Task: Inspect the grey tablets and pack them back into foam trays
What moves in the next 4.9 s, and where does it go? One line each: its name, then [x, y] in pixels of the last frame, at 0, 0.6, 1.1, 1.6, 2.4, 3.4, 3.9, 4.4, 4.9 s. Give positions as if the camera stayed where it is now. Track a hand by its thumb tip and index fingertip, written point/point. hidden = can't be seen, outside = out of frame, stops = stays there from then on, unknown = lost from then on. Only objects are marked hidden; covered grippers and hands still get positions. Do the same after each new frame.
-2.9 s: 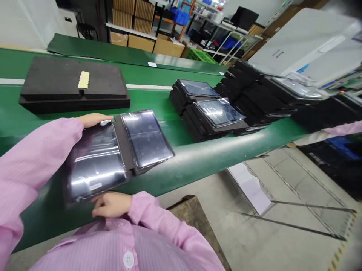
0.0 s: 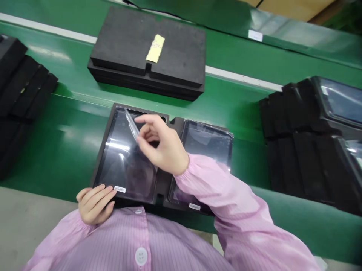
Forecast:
left hand: [111, 197]/[117, 192] [107, 199]/[117, 191] [124, 183]/[127, 173] [180, 207]/[188, 196] [176, 198]/[183, 196] [165, 189]/[186, 185] [170, 191]/[187, 172] [174, 198]/[192, 179] [182, 194]/[198, 180]
right hand: [142, 138]/[136, 121] [179, 169]/[195, 183] [216, 120]/[208, 114] [228, 136]/[226, 134] [269, 266]/[249, 253] [245, 131]/[252, 138] [223, 128]/[219, 113] [248, 157]/[247, 142] [246, 180]/[259, 151]

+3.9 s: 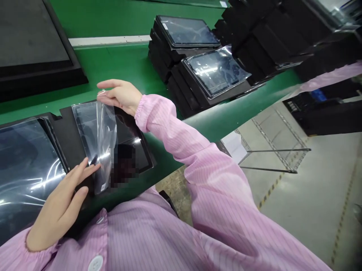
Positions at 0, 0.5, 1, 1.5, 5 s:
left hand: [85, 186]/[88, 159] [93, 188]/[93, 161] [107, 176]/[108, 155] [99, 172]/[105, 155] unknown
right hand: [109, 97]/[97, 86] [133, 111]/[131, 99] [127, 132]/[126, 103] [152, 168]/[147, 137] [150, 158]/[147, 145]

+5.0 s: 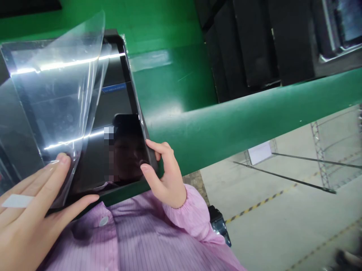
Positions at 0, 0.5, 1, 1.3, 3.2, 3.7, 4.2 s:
right hand: [145, 163]/[144, 141] [150, 182]/[146, 144] [153, 180]/[146, 146] [154, 177]/[145, 147] outside outside outside

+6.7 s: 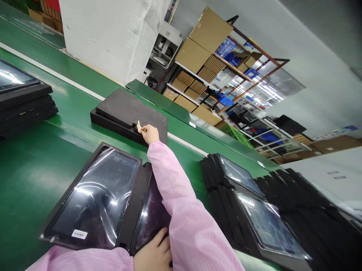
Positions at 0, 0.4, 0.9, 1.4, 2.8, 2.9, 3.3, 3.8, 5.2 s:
grey tablet with clear film: [154, 215] [154, 215] [154, 215] [154, 215] [154, 215] [154, 215] [176, 215] [170, 218] [117, 101]
left hand: [177, 261]/[183, 252] [177, 259]/[179, 251] [177, 261]/[173, 255] outside/[180, 263] [165, 267]/[172, 269] [167, 269]/[173, 270] [157, 235]/[148, 193] [148, 203]/[134, 179] [109, 96]/[108, 98]
right hand: [139, 130]/[140, 130] [139, 130]/[141, 129] [138, 130]/[140, 130] [153, 132]/[151, 133] [178, 259]/[179, 259] [175, 252]/[180, 249] [167, 247]/[180, 233] [166, 245]/[178, 233] [178, 244]/[174, 233]

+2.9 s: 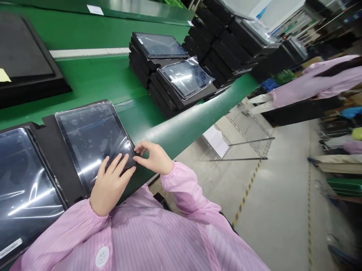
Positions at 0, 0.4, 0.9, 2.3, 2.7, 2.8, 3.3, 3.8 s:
black foam tray: [58, 162] [58, 162] [58, 162] [58, 162] [58, 162] [58, 162] [59, 176] [59, 172]
grey tablet with clear film: [23, 187] [23, 187] [23, 187] [23, 187] [23, 187] [23, 187] [8, 202] [6, 200]
grey tablet with clear film: [96, 145] [99, 143] [103, 147] outside outside outside outside outside
left hand: [130, 172]/[134, 168] [106, 167]/[71, 150] [67, 162]/[51, 151] outside outside outside outside outside
right hand: [133, 158]/[134, 153] [124, 162]/[130, 145] [123, 161]/[131, 145] [135, 151]/[134, 145] [133, 151]/[133, 145] [132, 151]/[135, 141] [122, 147]/[125, 143] [101, 140]/[108, 125]

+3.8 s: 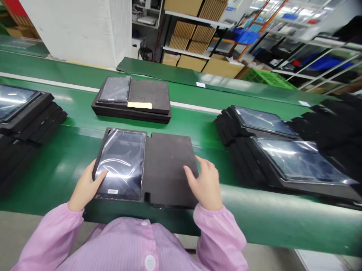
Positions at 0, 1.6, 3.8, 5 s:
black foam tray: [147, 168] [144, 178] stops
grey tablet with clear film: [121, 163] [121, 161] [130, 137] [133, 159]
right hand: [183, 166]/[189, 157] [128, 175]/[128, 155] [121, 195]/[141, 124] [124, 187]/[134, 150]

